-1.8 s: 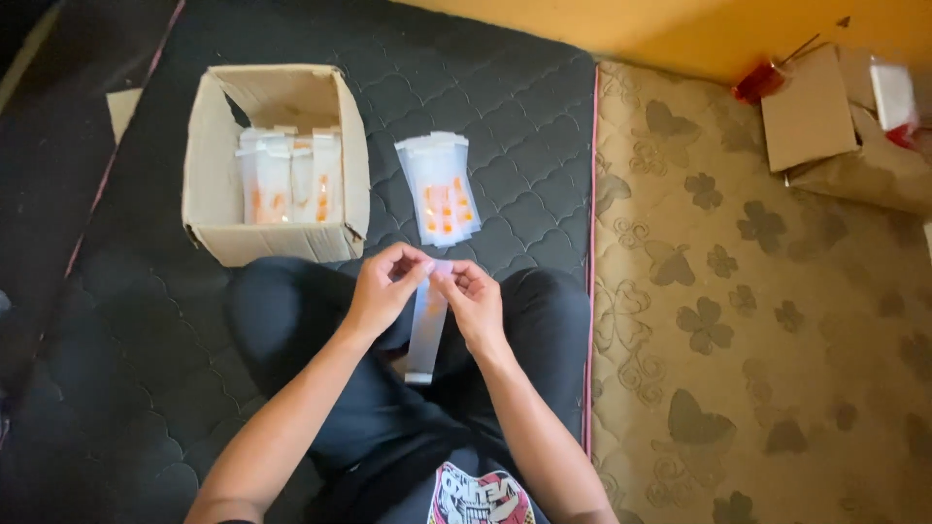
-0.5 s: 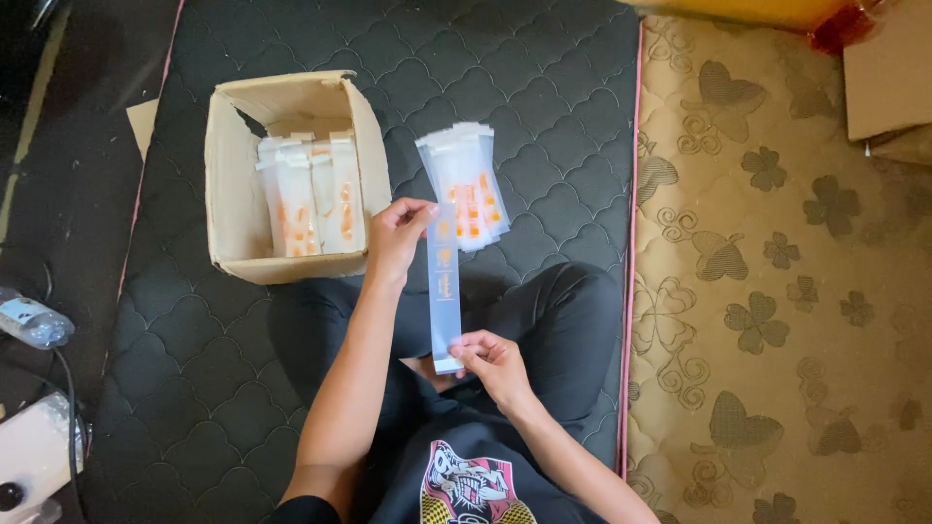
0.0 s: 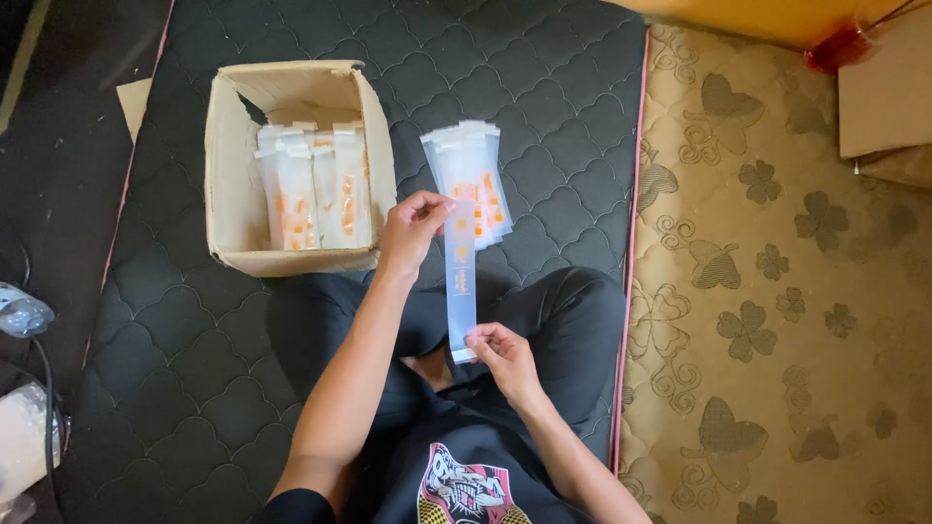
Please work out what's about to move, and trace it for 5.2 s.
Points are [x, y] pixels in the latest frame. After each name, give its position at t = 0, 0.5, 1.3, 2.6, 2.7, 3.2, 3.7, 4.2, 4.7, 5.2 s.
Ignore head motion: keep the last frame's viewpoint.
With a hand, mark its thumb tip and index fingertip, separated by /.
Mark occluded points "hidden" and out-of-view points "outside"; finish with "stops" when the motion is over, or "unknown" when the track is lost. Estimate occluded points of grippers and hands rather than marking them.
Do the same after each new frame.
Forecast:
clear plastic sleeve with orange print: [460, 281] [456, 283] [464, 291] [449, 265] [449, 266] [466, 226] [449, 194] [463, 192] stops
left hand: [455, 205]/[454, 205] [446, 207]/[446, 207] [457, 246]/[458, 248] [443, 210]/[443, 213] [442, 211]/[443, 214] [464, 162]/[464, 166] [448, 153]/[440, 148] [460, 160]/[447, 138] [316, 117]/[313, 99] [322, 200]/[322, 193]
right hand: [469, 342]/[468, 333] [463, 348]/[462, 343] [485, 266]/[464, 262] [478, 330]/[461, 331] [477, 330]/[461, 330] [474, 283]/[471, 279] [467, 240]/[469, 240] [462, 246]/[479, 242] [352, 189]/[355, 181] [330, 205]/[346, 202]

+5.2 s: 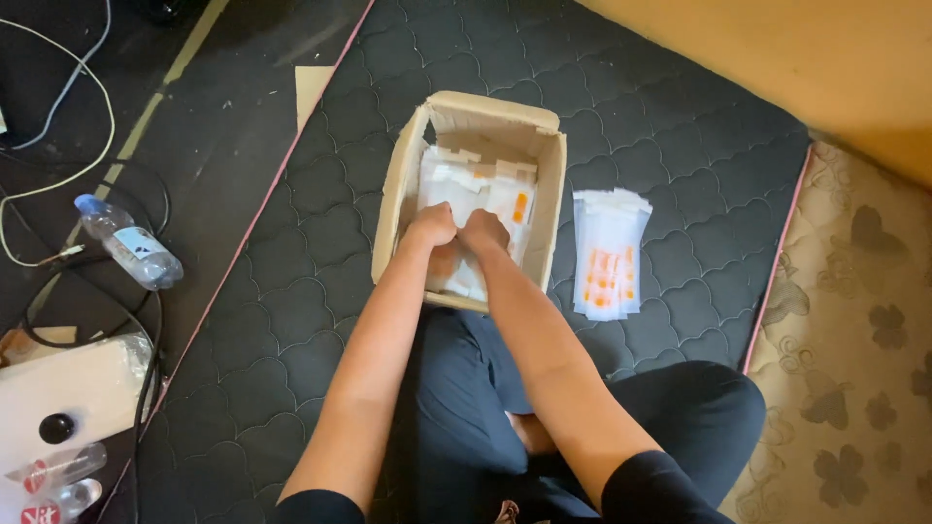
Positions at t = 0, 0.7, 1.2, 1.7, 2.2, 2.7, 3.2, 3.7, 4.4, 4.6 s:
clear plastic sleeve with orange print: [460, 218] [482, 178] [516, 293] [592, 373] [600, 369] [606, 368] [596, 366] [639, 379] [624, 387] [611, 391]
left hand: [451, 228]/[448, 219] [451, 196]/[436, 172] [503, 276]/[493, 273] [561, 347]/[554, 351] [552, 353]/[546, 350] [553, 349]/[550, 345] [548, 350]/[547, 346] [589, 433]/[580, 419] [640, 337]/[640, 337] [623, 325]/[622, 324]
right hand: [456, 234]/[469, 234] [479, 202]/[478, 195] [525, 298]/[521, 292] [619, 394]/[617, 385] [661, 387]/[660, 380] [669, 387]/[670, 380] [659, 381]/[661, 376] [671, 345]/[691, 331] [617, 391]/[651, 343] [604, 409]/[633, 362]

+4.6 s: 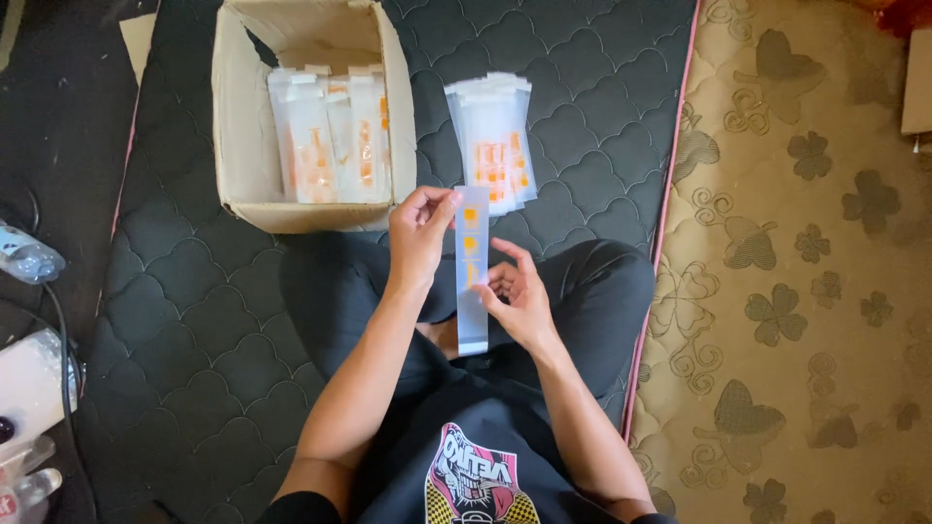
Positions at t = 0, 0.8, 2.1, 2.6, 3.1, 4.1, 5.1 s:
clear plastic sleeve with orange print: [472, 269] [470, 268] [470, 257] [473, 258] [483, 243] [495, 247] [506, 250]
left hand: [459, 197]/[461, 196] [460, 197]/[461, 196] [416, 232]/[420, 218] [440, 264]/[444, 270] [408, 249]/[413, 252] [417, 248]/[420, 244] [474, 259]/[473, 242]
right hand: [476, 291]/[499, 238] [474, 314]/[480, 306] [522, 280]/[523, 261] [450, 263]/[453, 272] [529, 243]/[540, 252] [542, 251]/[552, 257] [503, 246]/[509, 240]

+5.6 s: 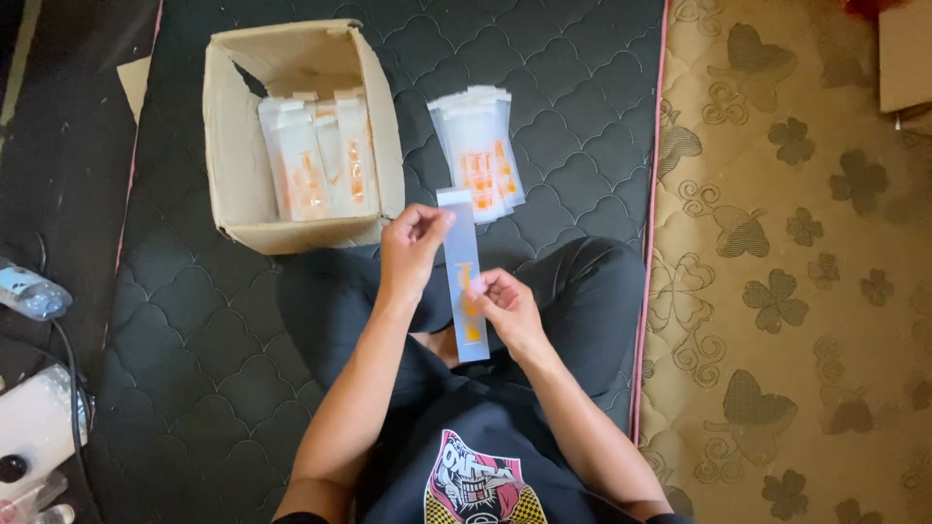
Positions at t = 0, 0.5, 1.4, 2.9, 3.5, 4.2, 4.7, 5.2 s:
clear plastic sleeve with orange print: [463, 275] [465, 263] [471, 254] [459, 283] [467, 286] [472, 288] [473, 269] [509, 257]
left hand: [451, 215]/[446, 218] [457, 206]/[455, 206] [464, 197]/[462, 196] [448, 206]/[448, 206] [456, 206]/[456, 199] [467, 205]/[467, 202] [439, 202]/[438, 195] [426, 268]/[427, 260]
right hand: [468, 294]/[474, 287] [469, 324]/[475, 319] [479, 324]/[479, 322] [481, 304]/[463, 297] [492, 332]/[476, 344] [482, 351]/[478, 340] [500, 320]/[508, 307] [479, 265]/[488, 252]

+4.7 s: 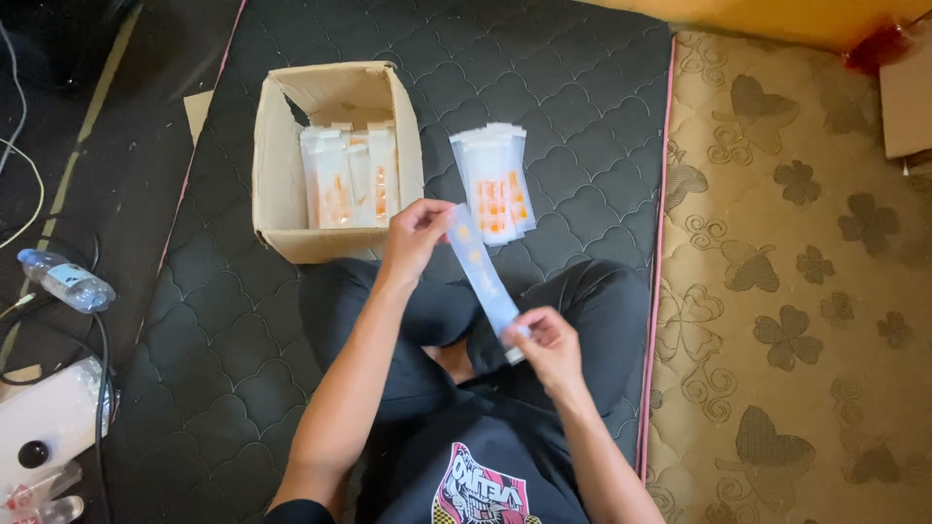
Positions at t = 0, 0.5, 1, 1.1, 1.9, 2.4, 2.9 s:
clear plastic sleeve with orange print: [484, 279] [518, 272] [477, 273] [478, 270] [488, 259] [501, 268] [487, 276]
left hand: [455, 214]/[455, 209] [440, 278]/[442, 271] [419, 276]/[422, 277] [408, 273]/[412, 275] [413, 267]/[417, 261] [436, 300]/[436, 294] [484, 253]/[484, 251]
right hand: [507, 333]/[515, 320] [489, 278]/[499, 268] [480, 271]/[484, 278] [500, 267]/[507, 273] [535, 253]/[540, 259] [539, 244]/[541, 251] [486, 265]/[488, 263]

